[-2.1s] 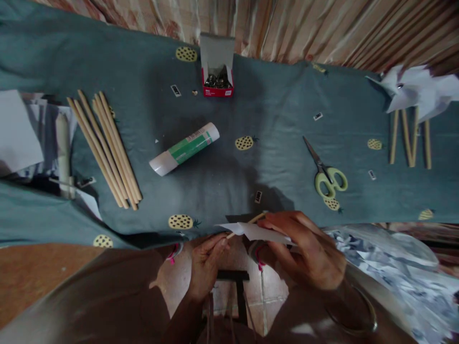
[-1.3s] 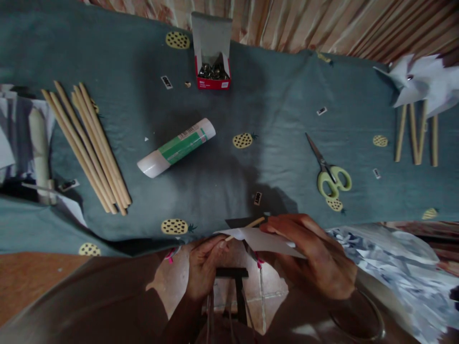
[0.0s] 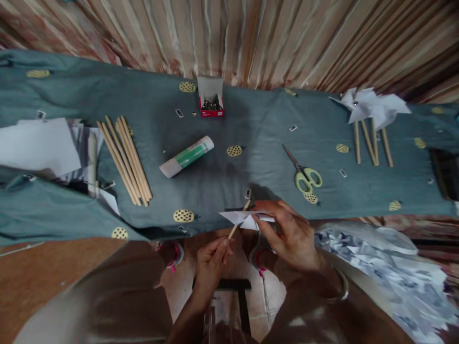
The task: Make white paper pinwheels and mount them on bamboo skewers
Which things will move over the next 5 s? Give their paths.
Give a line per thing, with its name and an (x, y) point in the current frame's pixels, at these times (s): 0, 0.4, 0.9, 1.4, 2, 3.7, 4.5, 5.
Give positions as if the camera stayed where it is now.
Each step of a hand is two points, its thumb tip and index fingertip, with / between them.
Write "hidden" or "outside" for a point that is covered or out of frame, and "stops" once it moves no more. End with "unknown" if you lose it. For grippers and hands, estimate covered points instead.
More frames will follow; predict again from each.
white paper pinwheel on a bamboo skewer: (242, 219) (242, 217) (241, 218) (242, 218) (242, 204) stops
left hand: (230, 237)/(229, 257) (230, 236)/(230, 253) (231, 235)/(229, 252) (230, 235)/(229, 252) (239, 247)/(241, 267) (249, 268)/(247, 256) (251, 268)/(248, 255) (254, 267)/(250, 254)
right hand: (259, 218)/(254, 207) (260, 218)/(251, 205) (259, 219)/(249, 205) (258, 216)/(251, 206) (244, 205)/(244, 193) (238, 208)/(242, 193) (237, 203)/(245, 195) (235, 203)/(245, 195)

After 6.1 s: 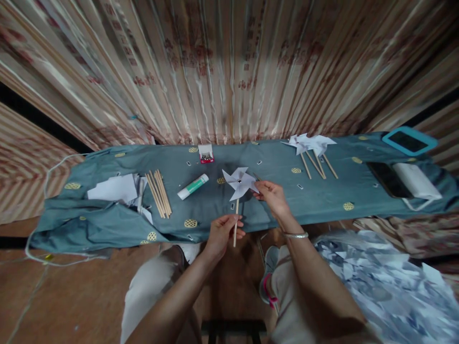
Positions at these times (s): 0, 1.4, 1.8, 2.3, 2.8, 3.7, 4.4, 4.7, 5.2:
white paper pinwheel on a bamboo skewer: (239, 183) (238, 176) (237, 176) (239, 179) (235, 175) (234, 174) (234, 174) (240, 178) (239, 176)
left hand: (241, 214)/(241, 218) (239, 207)/(240, 211) (238, 207)/(238, 211) (238, 210)/(238, 214) (234, 206)/(235, 210) (235, 205)/(234, 209) (235, 205)/(234, 209) (237, 208)/(238, 212) (236, 208)/(237, 212)
right hand: (252, 182)/(253, 187) (241, 185)/(240, 200) (238, 189)/(240, 204) (259, 176)/(256, 178) (251, 179)/(252, 183) (243, 185)/(244, 190) (248, 186)/(246, 195) (261, 174)/(260, 177) (256, 175)/(255, 178)

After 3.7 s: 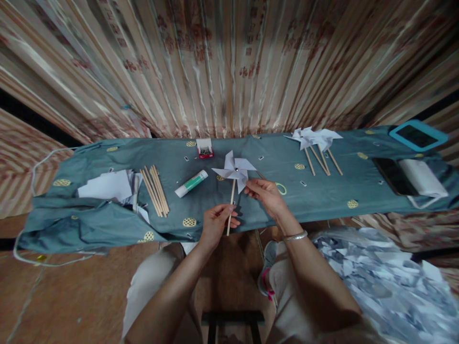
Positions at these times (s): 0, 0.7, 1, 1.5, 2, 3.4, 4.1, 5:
right hand: (245, 183)/(246, 188) (251, 185)/(248, 194) (265, 172)/(263, 174) (259, 173)/(257, 175) (252, 177)/(252, 178) (251, 179)/(253, 186) (243, 186)/(243, 195) (266, 171)/(265, 172)

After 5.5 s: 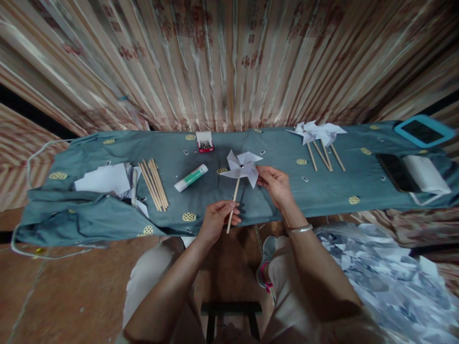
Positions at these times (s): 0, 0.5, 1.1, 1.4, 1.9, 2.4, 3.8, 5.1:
white paper pinwheel on a bamboo skewer: (241, 168) (241, 167) (240, 166) (240, 167) (240, 167) (239, 167) (239, 167) (300, 131)
right hand: (257, 170)/(256, 171) (254, 172)/(254, 174) (246, 177)/(246, 179) (242, 180)/(241, 184) (257, 170)/(254, 182) (248, 177)/(247, 187) (232, 191)/(234, 198) (300, 143)/(307, 141)

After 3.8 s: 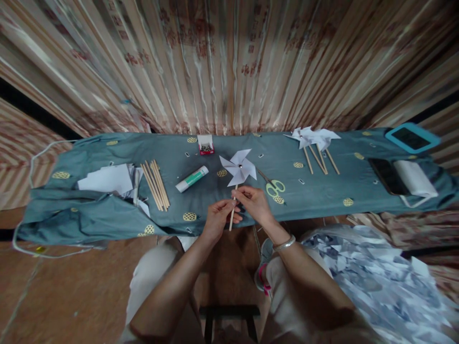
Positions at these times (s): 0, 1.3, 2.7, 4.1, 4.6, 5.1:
white paper pinwheel on a bamboo skewer: (239, 168) (297, 136) (294, 139) stops
left hand: (238, 201)/(238, 204) (239, 203)/(242, 210) (229, 222)/(228, 230) unknown
right hand: (232, 191)/(233, 198) (297, 147)/(303, 145) (227, 195)/(225, 188) stops

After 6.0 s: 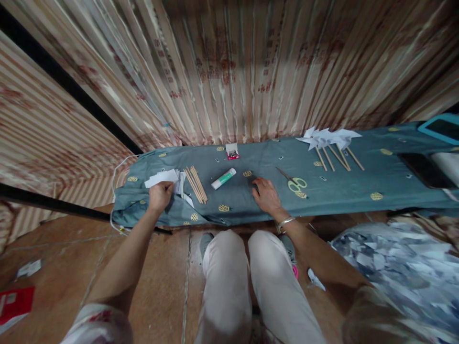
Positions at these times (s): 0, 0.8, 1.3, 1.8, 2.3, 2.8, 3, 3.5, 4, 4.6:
square white paper sheet: (167, 177) (183, 172) (263, 168) (256, 183) (257, 174) (252, 189) stops
left hand: (173, 186)/(174, 187) (180, 176)/(180, 176) (249, 166)/(245, 169) (244, 178)/(238, 180) (244, 178)/(242, 172) (249, 201)/(251, 201) (247, 198)/(249, 198) (251, 216)/(259, 203) (250, 216)/(254, 199) (250, 216)/(253, 200)
right hand: (254, 189)/(251, 184) (254, 189)/(251, 184) (254, 190)/(250, 183) (262, 176)/(257, 178) (271, 183)/(266, 181) (261, 200)/(258, 203) (260, 195)/(259, 198) (260, 189)/(258, 192) stops

